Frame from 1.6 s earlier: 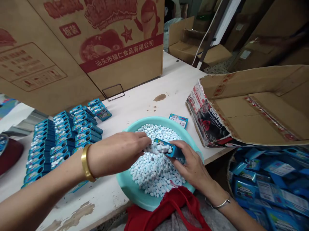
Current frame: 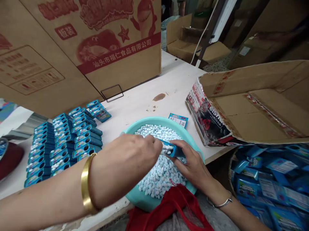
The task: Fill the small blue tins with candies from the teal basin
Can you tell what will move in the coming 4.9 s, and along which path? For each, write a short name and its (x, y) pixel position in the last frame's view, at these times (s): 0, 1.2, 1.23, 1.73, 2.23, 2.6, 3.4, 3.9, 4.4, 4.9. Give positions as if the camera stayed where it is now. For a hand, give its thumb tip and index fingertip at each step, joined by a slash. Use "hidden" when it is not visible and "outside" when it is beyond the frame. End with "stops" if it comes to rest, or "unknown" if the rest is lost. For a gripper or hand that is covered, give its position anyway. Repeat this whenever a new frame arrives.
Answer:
narrow metal scoop: (164, 149) (153, 149) (153, 148) (159, 144) (143, 117) (104, 113) (156, 147) (159, 169) (149, 147) (158, 143)
small blue candy tin: (171, 149) (172, 142) (171, 142) (170, 146) (142, 125) (104, 119) (102, 117) stops
small blue candy tin: (178, 120) (178, 120) (178, 120) (178, 120) (175, 121) (174, 122) (203, 138) (199, 143) (172, 146) (168, 146)
left hand: (148, 152)/(151, 157) (142, 156)/(148, 150) (141, 154)/(148, 148) (140, 150)/(144, 155) (141, 130)/(138, 123) (104, 119)/(101, 117) (145, 152)/(151, 150) (155, 178)/(162, 170) (138, 156)/(147, 150) (143, 148)/(150, 152)
right hand: (174, 155)/(169, 144) (175, 149)/(176, 137) (175, 150)/(174, 138) (170, 152)/(170, 141) (165, 128)/(168, 112) (175, 126)/(175, 117) (211, 127)/(194, 122) (201, 140)/(202, 133) (174, 152)/(169, 140) (172, 153)/(166, 141)

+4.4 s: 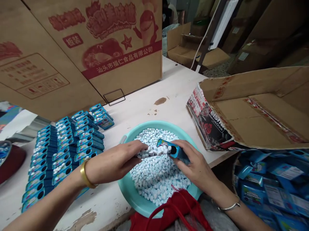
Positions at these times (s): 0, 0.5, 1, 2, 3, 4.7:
narrow metal scoop: (151, 151) (161, 147) (157, 154) (166, 149) (159, 174) (149, 160)
small blue candy tin: (174, 150) (170, 150) (184, 141) (172, 151) (178, 145) (175, 141)
left hand: (140, 160)/(149, 154) (146, 152)/(153, 157) (151, 161)/(157, 160) (149, 154)/(154, 157) (156, 183)/(162, 176) (147, 168)/(153, 160)
right hand: (176, 156)/(171, 144) (175, 157)/(168, 145) (180, 147)/(184, 136) (176, 157)/(170, 144) (175, 150)/(177, 140) (174, 148)/(173, 137)

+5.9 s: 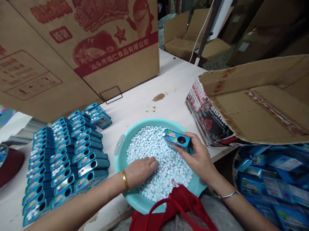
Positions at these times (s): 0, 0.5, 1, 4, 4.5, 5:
narrow metal scoop: hidden (157, 155) (173, 145) (146, 157) (157, 161) (168, 165)
small blue candy tin: (178, 140) (176, 142) (175, 148) (108, 125) stops
left hand: (151, 168)/(156, 167) (149, 164)/(153, 158) (153, 148)/(157, 152) (140, 160)/(141, 160) (152, 177)/(158, 169) (165, 174)/(165, 165)
right hand: (176, 146)/(180, 136) (176, 148)/(177, 137) (174, 151)/(171, 140) unknown

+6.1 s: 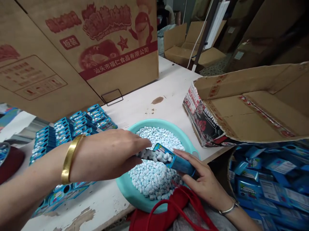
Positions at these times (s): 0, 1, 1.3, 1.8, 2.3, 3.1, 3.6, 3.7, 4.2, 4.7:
narrow metal scoop: (152, 155) (160, 167) (152, 156) (169, 151) (156, 144) (160, 149) (163, 137) (149, 129) (159, 172) (159, 148)
small blue candy tin: (175, 160) (191, 145) (185, 148) (177, 152) (184, 145) (179, 149) (181, 150) (179, 148) (183, 146) (179, 148)
left hand: (147, 161)/(142, 162) (158, 176)/(162, 170) (144, 164)/(148, 157) (149, 154)/(150, 160) (147, 148)/(150, 148) (147, 154)/(154, 152) (146, 143)/(149, 144) (140, 137)/(143, 136) (154, 178)/(160, 175) (144, 152)/(151, 150)
right hand: (183, 172)/(174, 152) (186, 155)/(191, 147) (184, 157)/(187, 146) (184, 162)/(180, 147) (183, 155)/(187, 146) (183, 159)/(183, 145) (184, 159)/(183, 145) (184, 158)/(184, 145) (183, 156)/(187, 145) (183, 158)/(183, 145)

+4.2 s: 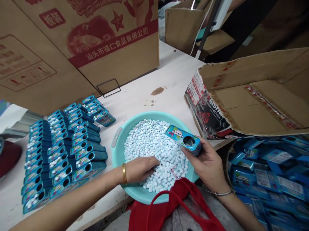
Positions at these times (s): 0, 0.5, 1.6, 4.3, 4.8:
narrow metal scoop: (158, 165) (159, 143) (159, 161) hidden hidden
small blue candy tin: (184, 140) (178, 143) (184, 139) hidden hidden
left hand: (153, 171)/(159, 168) (143, 148)/(150, 145) (153, 169)/(159, 166) unknown

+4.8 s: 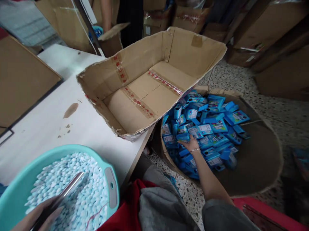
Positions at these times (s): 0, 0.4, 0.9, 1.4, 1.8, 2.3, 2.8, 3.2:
narrow metal scoop: hidden (61, 196) (83, 199) outside outside outside outside hidden
small blue candy tin: (183, 135) (194, 147) (134, 216) (128, 206) (124, 185) (127, 179) (109, 185) (109, 184)
teal basin of candies: (60, 199) (60, 199) (60, 199) (60, 199) (96, 200) (82, 211) (80, 211) (82, 209)
right hand: (183, 137)/(186, 135) (201, 146)/(188, 142) (137, 207)/(139, 192) (128, 193)/(128, 179) (126, 187)/(125, 173) (131, 176)/(128, 166) (109, 183)/(111, 169) (110, 187)/(114, 173)

